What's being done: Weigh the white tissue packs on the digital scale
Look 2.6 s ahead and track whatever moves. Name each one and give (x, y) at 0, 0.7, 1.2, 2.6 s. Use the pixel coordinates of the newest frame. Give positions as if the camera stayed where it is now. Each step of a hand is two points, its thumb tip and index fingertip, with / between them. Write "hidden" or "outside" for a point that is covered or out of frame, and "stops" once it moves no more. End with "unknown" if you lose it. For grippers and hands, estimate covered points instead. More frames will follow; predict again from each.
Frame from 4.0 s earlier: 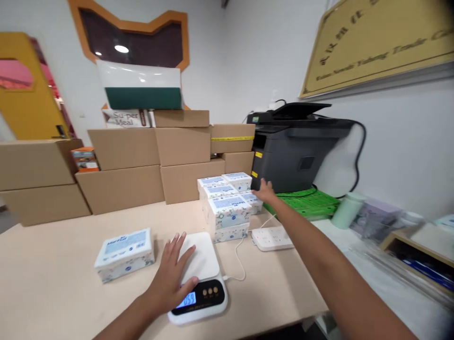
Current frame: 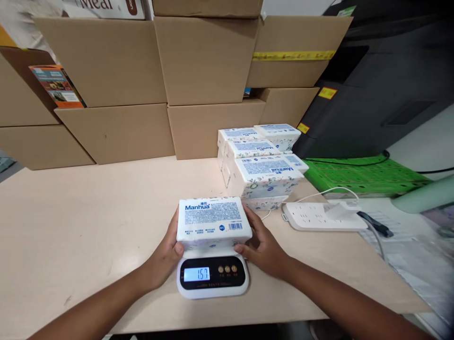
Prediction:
left hand: (178, 242)/(187, 203) (172, 237)/(191, 202) (172, 244)/(182, 200) (161, 228)/(171, 200)
right hand: (233, 246)/(237, 205) (232, 246)/(239, 203) (235, 245)/(242, 202) (260, 228)/(251, 200)

